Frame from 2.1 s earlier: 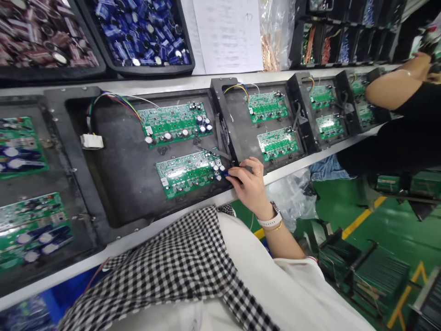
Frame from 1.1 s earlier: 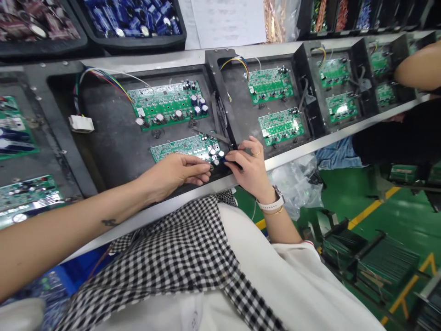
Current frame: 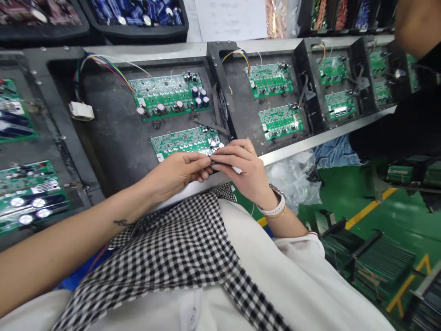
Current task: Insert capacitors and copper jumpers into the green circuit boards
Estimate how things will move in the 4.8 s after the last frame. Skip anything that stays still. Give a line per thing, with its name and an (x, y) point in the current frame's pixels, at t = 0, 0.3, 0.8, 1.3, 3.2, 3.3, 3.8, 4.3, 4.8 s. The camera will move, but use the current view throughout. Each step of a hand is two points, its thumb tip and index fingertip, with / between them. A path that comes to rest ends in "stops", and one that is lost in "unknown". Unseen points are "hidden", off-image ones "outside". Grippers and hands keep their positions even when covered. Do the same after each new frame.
bunch of copper jumper strips: hidden hidden hidden hidden hidden hidden hidden (77, 101) (130, 109)
small dark capacitor: (211, 160) (213, 108) (215, 124) (216, 124) hidden hidden hidden hidden hidden
left hand: (216, 162)/(213, 168) (204, 158)/(211, 156) (197, 154)/(189, 157) (194, 155)/(191, 158) unknown
right hand: (218, 163)/(213, 159) (219, 121)/(216, 127) (216, 124)/(215, 130) (216, 125)/(213, 131) (196, 69)/(198, 77) (196, 70)/(199, 78) (198, 70)/(199, 79) (198, 70)/(198, 82) (97, 103)/(99, 101)

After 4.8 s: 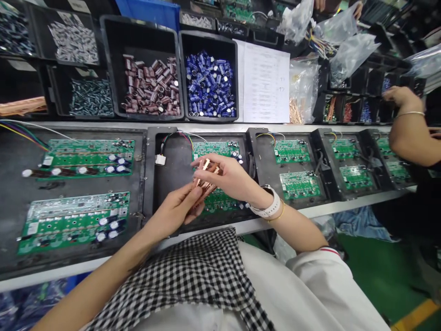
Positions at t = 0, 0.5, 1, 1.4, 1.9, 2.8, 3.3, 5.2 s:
bunch of copper jumper strips: (205, 177) (177, 177) (162, 168) (151, 160) (165, 161) (167, 170) (175, 175) (178, 185)
single copper jumper strip: hidden (205, 181) (198, 182) (219, 151) (212, 153) (209, 155) hidden (216, 152)
single copper jumper strip: hidden hidden hidden hidden hidden (185, 169) (191, 179) (216, 199)
left hand: (207, 189)/(202, 201) (201, 185)/(198, 187) unknown
right hand: (194, 176)/(192, 172) (200, 184)/(198, 176) (201, 183)/(200, 185) (215, 149)/(211, 154) (218, 148)/(214, 153) (209, 157)/(207, 162) (197, 177)/(191, 174) (214, 207)/(208, 206)

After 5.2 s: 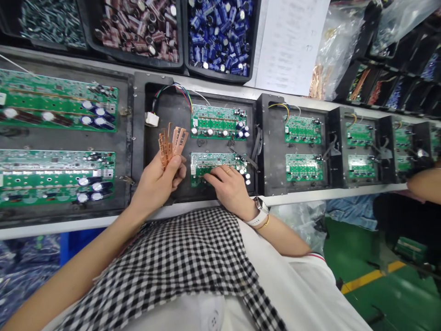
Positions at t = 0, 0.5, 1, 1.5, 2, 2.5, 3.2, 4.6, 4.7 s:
bunch of copper jumper strips: (172, 151) (212, 147) (244, 143) (269, 141) (269, 138) (270, 140) (290, 140) (93, 134) (102, 128)
black tray with two circuit boards and multicolored wires: (196, 144) (196, 144) (196, 144) (196, 144) (196, 144) (196, 144) (197, 149) (7, 142) (7, 142)
black tray with two circuit boards and yellow wires: (296, 148) (296, 148) (296, 148) (285, 148) (289, 147) (291, 147) (300, 147) (201, 150) (199, 147)
right hand: (211, 180)/(205, 179) (224, 168)/(220, 170) (289, 155)/(281, 145) (334, 165)/(330, 160) (331, 167)/(330, 165) (331, 167)/(329, 166) (338, 167)/(335, 167) (266, 174)/(265, 171) (263, 172)/(266, 160)

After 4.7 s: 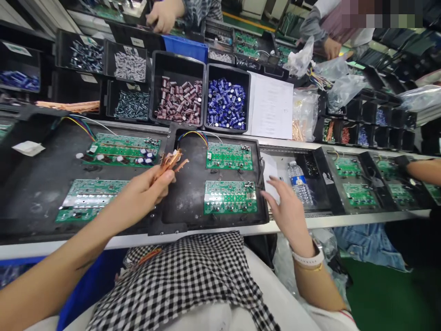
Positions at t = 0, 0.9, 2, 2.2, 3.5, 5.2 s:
bunch of copper jumper strips: (157, 165) (197, 141) (184, 147) (190, 158) (200, 172) hidden
single copper jumper strip: hidden hidden hidden hidden (218, 170) (228, 202)
right hand: (260, 194)/(261, 185) (233, 148)/(227, 152) (229, 145)/(223, 148) (225, 155)/(220, 160) (223, 167)/(222, 168) (228, 235)/(216, 234)

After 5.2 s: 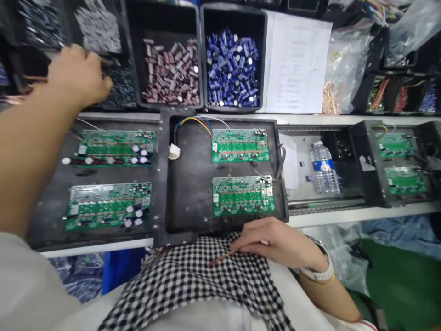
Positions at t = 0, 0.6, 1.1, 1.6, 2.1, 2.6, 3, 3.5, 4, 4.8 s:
handful of small dark capacitors: hidden hidden (204, 65) (221, 108) (220, 124) (225, 142) (252, 151) (254, 151) (251, 154) hidden
small dark capacitor: hidden hidden hidden hidden (223, 121) (231, 139) (272, 131) (267, 131) (269, 133) hidden
right hand: (242, 250)/(228, 249) (256, 206)/(240, 204) (239, 151)/(232, 154) (232, 143)/(227, 145) (233, 148)/(225, 152) (236, 143)/(231, 140) (274, 130)/(273, 132) (269, 129)/(268, 133) (270, 131)/(267, 133) (282, 177)/(274, 178)

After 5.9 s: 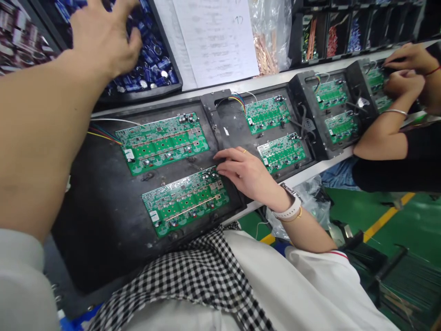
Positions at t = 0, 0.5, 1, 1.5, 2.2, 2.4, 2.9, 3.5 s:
handful of blue capacitors: hidden (100, 15) outside (109, 63) (158, 201) (158, 204) (163, 200) (163, 201)
blue capacitor: hidden hidden (162, 71) (197, 134) (186, 135) stops
blue capacitor: hidden hidden hidden hidden hidden (171, 175) (189, 148) (189, 148)
left hand: (150, 30)/outside (139, 22)/(136, 13) outside unknown
right hand: (223, 169)/(217, 175) (214, 159)/(215, 166) (164, 74)/(156, 74) (197, 137)/(186, 136) (183, 144)/(165, 134) (180, 168)/(163, 161) (196, 147)/(190, 149) (199, 138)/(193, 138)

